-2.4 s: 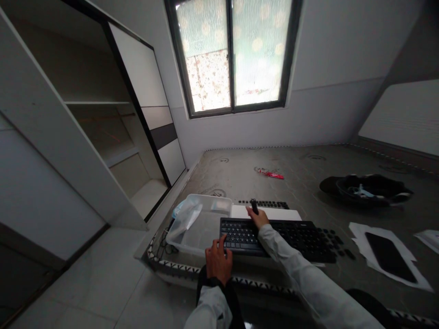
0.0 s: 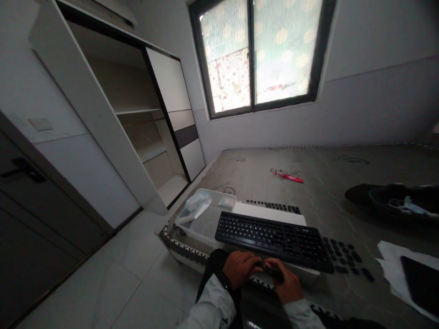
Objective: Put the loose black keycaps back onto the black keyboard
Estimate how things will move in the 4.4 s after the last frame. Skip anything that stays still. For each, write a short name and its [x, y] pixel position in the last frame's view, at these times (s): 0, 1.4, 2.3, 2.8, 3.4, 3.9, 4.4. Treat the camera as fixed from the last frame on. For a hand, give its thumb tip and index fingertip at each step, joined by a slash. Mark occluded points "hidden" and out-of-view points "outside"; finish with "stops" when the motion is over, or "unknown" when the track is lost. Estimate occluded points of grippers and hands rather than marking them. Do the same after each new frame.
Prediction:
black keycap puller tool: [274, 271] [269, 271] [272, 272] [271, 272] [281, 268] [336, 258] [348, 256]
small black keycap: hidden hidden hidden hidden [255, 253] [253, 252] [256, 210]
left hand: [262, 273]/[260, 261] [254, 262]/[256, 253] [249, 258]/[257, 252] [250, 258]/[256, 250] [252, 259]/[254, 251] [254, 256]/[255, 249] [259, 210]/[259, 206]
right hand: [272, 271]/[266, 264] [265, 266]/[262, 266] [269, 267]/[264, 265] [268, 267]/[264, 265] [276, 258]/[272, 257] [324, 247]/[326, 248] [337, 247]/[339, 255]

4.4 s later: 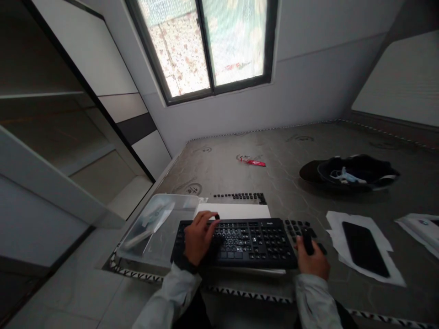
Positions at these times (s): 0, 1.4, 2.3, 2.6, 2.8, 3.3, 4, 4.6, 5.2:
black keycap puller tool: [308, 243] [307, 235] [309, 235] [312, 236] [312, 238] [326, 256] [278, 262] [211, 210] [206, 213]
small black keycap: [217, 217] hidden [215, 197] stops
left hand: [216, 221]/[217, 215] [233, 198]/[230, 195] [229, 191]/[225, 189] [216, 197]/[215, 197] [188, 232]/[191, 231] [175, 270]/[176, 253] [187, 269]/[184, 251] [186, 267]/[184, 250] [186, 265]/[183, 247]
right hand: [298, 237]/[300, 242] [296, 231]/[295, 239] [297, 231]/[296, 240] [300, 230]/[295, 239] [302, 233]/[297, 240] [313, 247]/[316, 261] [262, 253]/[265, 253] [204, 202]/[206, 213] [200, 205]/[203, 218]

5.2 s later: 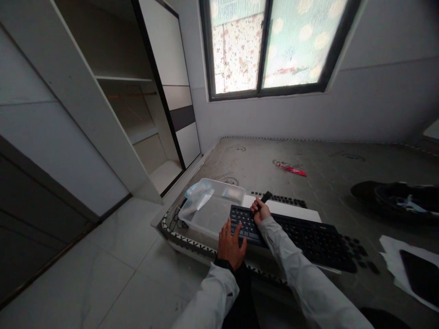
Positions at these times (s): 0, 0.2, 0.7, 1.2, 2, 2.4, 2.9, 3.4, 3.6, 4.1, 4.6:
black keycap puller tool: [263, 200] [263, 199] [250, 199] [251, 207] [262, 203] [253, 207] [261, 215] [284, 229] [287, 227] [305, 239] [313, 236]
right hand: [258, 193]/[258, 204] [256, 193]/[256, 204] [243, 199]/[245, 205] [244, 203]/[249, 213] [254, 197]/[254, 208] [247, 212]/[251, 211] [259, 219]/[260, 217] [283, 230]/[279, 224] [289, 230]/[282, 224] [309, 246]/[297, 235] [307, 237]/[301, 231]

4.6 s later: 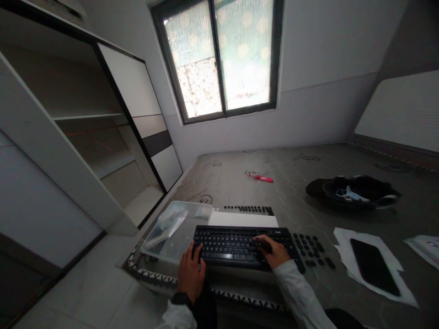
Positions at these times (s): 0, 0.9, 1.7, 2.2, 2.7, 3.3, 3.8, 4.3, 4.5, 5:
black keycap puller tool: [264, 246] [255, 251] [257, 250] [263, 252] [266, 254] [266, 253] [265, 253] [265, 253] [265, 253] [260, 249]
right hand: [260, 248]/[255, 242] [256, 257]/[245, 248] [259, 257]/[249, 243] [261, 251]/[252, 243] [256, 251]/[255, 246] [257, 249]/[255, 245] [258, 250]/[253, 244] [254, 248]/[254, 243] [254, 247]/[256, 241] [258, 250]/[255, 242]

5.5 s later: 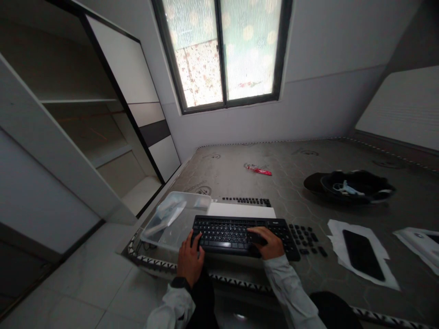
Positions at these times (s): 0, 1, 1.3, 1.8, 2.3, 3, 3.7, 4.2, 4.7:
small black keycap: hidden hidden hidden hidden [241, 235] [249, 228] [239, 205] [234, 195] hidden
left hand: [198, 247]/[201, 234] [199, 247]/[201, 234] [198, 247]/[200, 234] [224, 247]/[228, 240] [241, 241]/[247, 232] [247, 233]/[254, 228] [250, 231]/[254, 228] [234, 198]/[233, 196] [237, 199]/[235, 197]
right hand: [254, 238]/[248, 231] [255, 238]/[248, 232] [253, 239]/[247, 234] [250, 241]/[243, 234] [248, 239]/[246, 233] [254, 234]/[252, 234] [259, 232]/[253, 230] [261, 233]/[255, 231] [263, 235]/[255, 231]

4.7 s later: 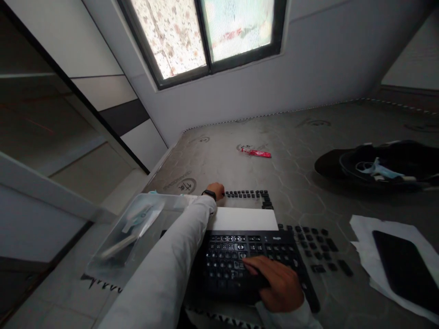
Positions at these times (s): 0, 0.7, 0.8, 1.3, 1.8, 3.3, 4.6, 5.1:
black keycap puller tool: [258, 279] [260, 279] [260, 279] [260, 279] [261, 279] [258, 272] [189, 226] [190, 224]
left hand: [225, 197]/[222, 194] [227, 197]/[224, 194] [227, 197]/[224, 193] [226, 196]/[223, 193] [226, 196]/[224, 193] [168, 290]/[169, 264] [169, 293]/[168, 269] [169, 291]/[168, 269]
right hand: [256, 271]/[244, 263] [254, 268]/[245, 263] [255, 268]/[245, 263] [255, 268]/[244, 262] [256, 268]/[245, 262] [255, 267]/[254, 256] [180, 218]/[184, 232] [181, 217]/[185, 231]

